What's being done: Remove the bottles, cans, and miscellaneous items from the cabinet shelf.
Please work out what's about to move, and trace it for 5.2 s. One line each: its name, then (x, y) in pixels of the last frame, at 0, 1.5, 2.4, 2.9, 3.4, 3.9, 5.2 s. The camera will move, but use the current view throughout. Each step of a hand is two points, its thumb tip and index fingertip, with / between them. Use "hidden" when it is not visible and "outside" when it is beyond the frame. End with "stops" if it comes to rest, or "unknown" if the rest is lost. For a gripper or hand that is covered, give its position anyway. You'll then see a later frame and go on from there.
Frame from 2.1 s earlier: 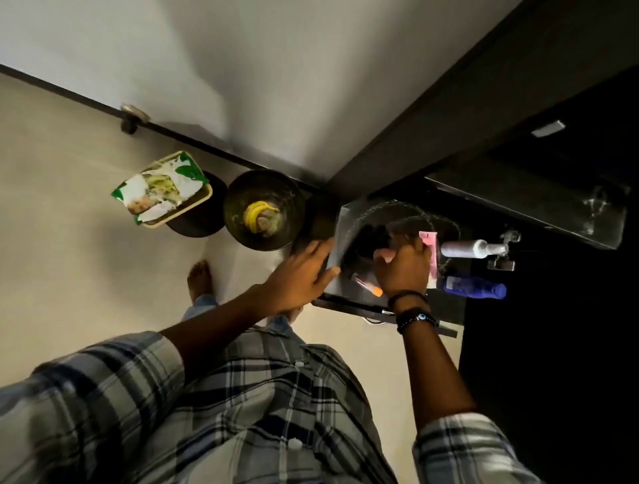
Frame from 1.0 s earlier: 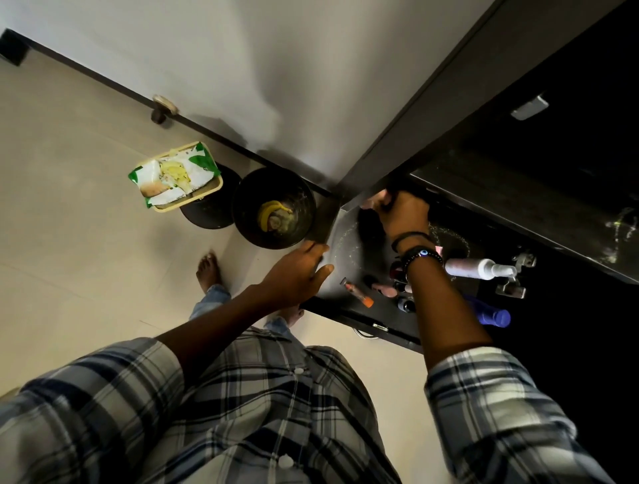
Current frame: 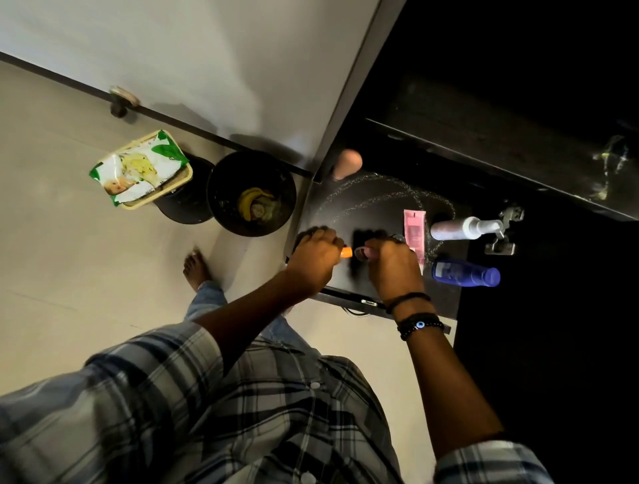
orange-capped slim bottle: (342, 252) (333, 194) stops
small pink-capped bottle: (363, 253) (350, 188) stops
dark bottle with wide black cap: hidden (390, 234) (327, 211) stops
small white-capped bottle: hidden hidden (389, 258) (380, 251) (371, 245) (335, 237) (333, 234)
small glass bottle with glossy black cap: (392, 277) (392, 277) (392, 277) (392, 277) (392, 277) (392, 277) (320, 262)
left hand: (334, 256)/(338, 241) (338, 189)/(330, 194) (297, 220)/(307, 212) (305, 228)/(313, 214) (301, 242)/(303, 227) (301, 252)/(307, 238) (325, 270)/(326, 258)
right hand: (376, 253)/(366, 247) (373, 241)/(391, 218) (320, 220)/(331, 198) (361, 250)/(379, 228) (367, 250)/(366, 237) (333, 245)/(337, 233) (409, 262)/(417, 242)

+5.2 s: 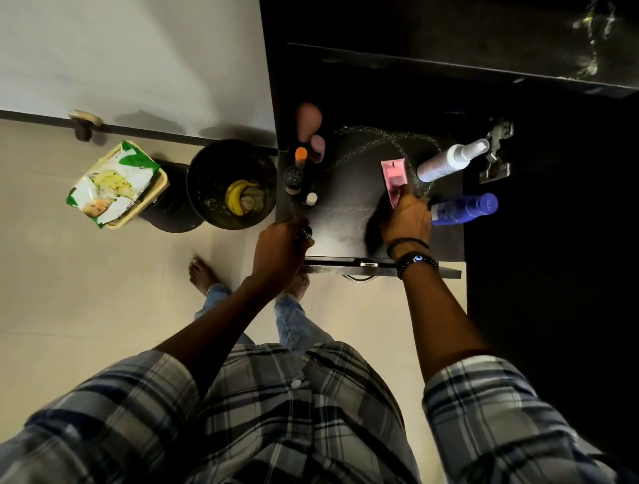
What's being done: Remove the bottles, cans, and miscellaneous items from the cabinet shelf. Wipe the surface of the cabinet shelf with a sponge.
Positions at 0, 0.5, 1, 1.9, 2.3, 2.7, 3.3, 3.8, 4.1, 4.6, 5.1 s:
pink tube with white cap: (395, 183) (344, 149) stops
white pump bottle: (450, 161) (450, 161) (450, 161) (444, 165) (358, 174) (342, 181) (341, 172) (332, 180) stops
blue plastic bottle: (463, 210) (463, 210) (450, 211) (427, 215) (366, 220) (346, 217) stops
left hand: (310, 239)/(309, 227) (303, 242)/(302, 220) (305, 233)/(319, 203) (463, 144)/(455, 143) (362, 165)/(376, 151) (342, 165)/(358, 144) (331, 176)/(350, 151) (208, 198)/(193, 155) (103, 234)/(67, 196) (50, 210)/(35, 195) (87, 214)/(78, 206)
right hand: (398, 211)/(403, 188) (341, 176)/(352, 164) (438, 172)/(464, 153) (432, 220)/(445, 202) (367, 223)/(377, 210) (341, 223)/(350, 203) (332, 229)/(344, 197) (242, 211)/(244, 156) (117, 215)/(129, 175) (86, 199)/(98, 193) (105, 188)/(113, 187)

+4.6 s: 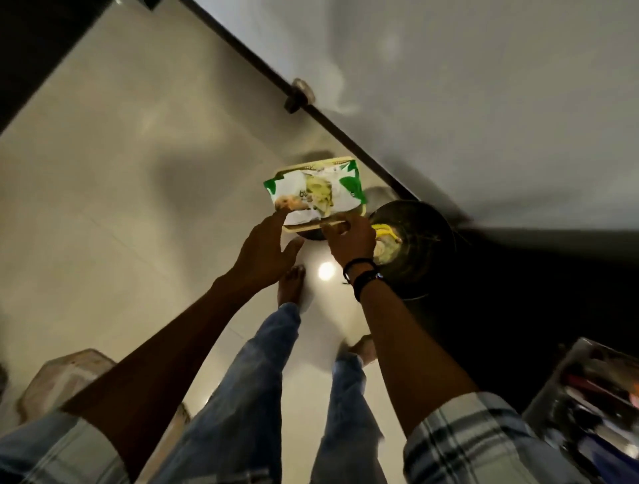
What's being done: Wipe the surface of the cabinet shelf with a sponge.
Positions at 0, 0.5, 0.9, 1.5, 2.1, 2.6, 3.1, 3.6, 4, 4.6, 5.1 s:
yellowish wet wipe: hidden (318, 193) (325, 199) (419, 290) outside outside outside outside outside outside outside
left hand: (302, 235)/(292, 204) (299, 228)/(288, 207) (299, 226)/(291, 205) (404, 286)/(403, 257) outside outside outside outside outside outside outside
right hand: (323, 227)/(332, 223) (315, 199)/(318, 198) (332, 202)/(333, 202) (431, 291)/(422, 271) outside outside outside/(624, 470) outside outside outside outside

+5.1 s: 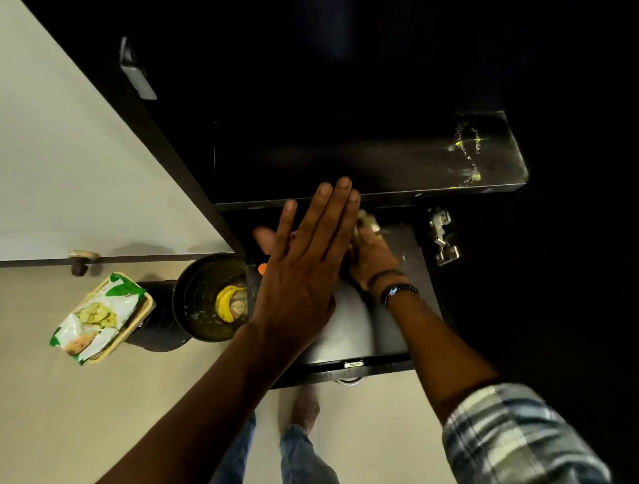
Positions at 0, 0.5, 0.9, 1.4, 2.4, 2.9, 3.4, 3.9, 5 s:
yellowish wet wipe: (366, 223) (403, 215) (375, 251) (376, 222) (416, 259) (431, 309) (365, 338) (358, 325) (408, 211)
left hand: (326, 268)/(347, 194) (319, 260)/(347, 193) (312, 257)/(347, 193) (318, 253)/(349, 191) (312, 264)/(348, 196) stops
right hand: (349, 250)/(350, 226) (385, 232)/(398, 216) (364, 285)/(368, 259) (361, 247)/(370, 222) (404, 286)/(416, 273) (413, 333)/(421, 322) (367, 379)/(365, 349) (349, 365)/(352, 340) (384, 225)/(394, 229)

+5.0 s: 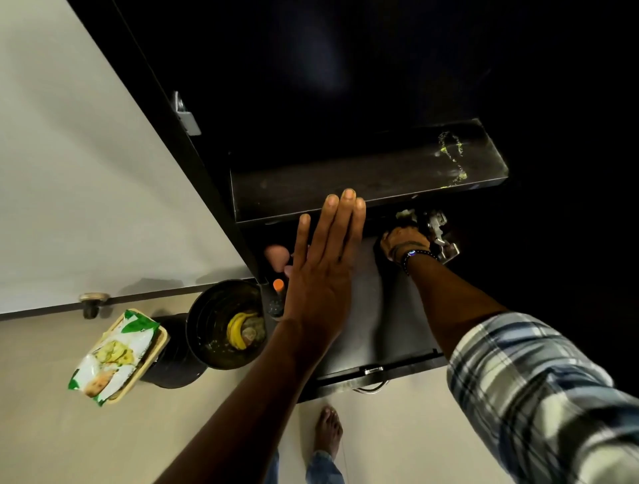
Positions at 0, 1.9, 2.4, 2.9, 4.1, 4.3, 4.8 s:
white pump bottle: hidden hidden hidden hidden (302, 311) (302, 311) (311, 299)
yellowish wet wipe: (405, 218) (446, 315) (360, 343) (357, 337) (329, 172) (341, 179) (341, 179)
left hand: (323, 271)/(355, 201) (333, 277)/(354, 201) (328, 278)/(351, 201) (331, 279)/(353, 205) (288, 362)/(275, 302) (286, 351)/(275, 300) (319, 313)/(313, 265)
right hand: (385, 233)/(395, 237) (438, 341)/(442, 317) (350, 375)/(354, 350) (361, 365)/(356, 355) (348, 210)/(329, 177) (352, 253)/(345, 224) (309, 347)/(324, 318)

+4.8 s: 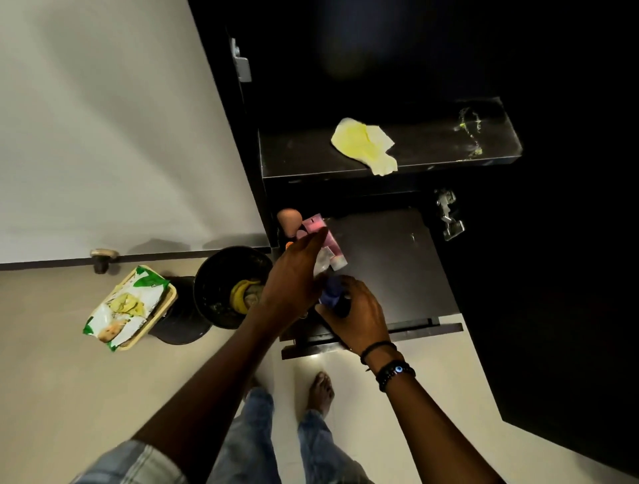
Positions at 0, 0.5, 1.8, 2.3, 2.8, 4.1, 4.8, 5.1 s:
small white-capped bottle: (304, 283) (304, 283) (304, 283) (304, 283) (304, 283) (420, 265) (424, 273) (424, 273)
small glass bottle with glossy black cap: hidden hidden hidden (300, 309) (304, 313) (450, 287) stops
white pump bottle: (323, 260) (358, 255) (425, 226) stops
blue plastic bottle: (333, 292) (418, 267) (449, 252) stops
left hand: (329, 273)/(326, 229) (370, 257)/(363, 242) (396, 246)/(406, 217) (288, 289)/(279, 258) (286, 300)/(281, 289) (418, 266)/(416, 265) (417, 270)/(421, 261) (334, 276)/(334, 254)
right hand: (317, 304)/(332, 280) (405, 275)/(420, 267) (397, 303)/(411, 285) (303, 301)/(315, 268) (309, 327)/(317, 301) (439, 293)/(452, 297) (406, 303)/(412, 298) (346, 280)/(354, 270)

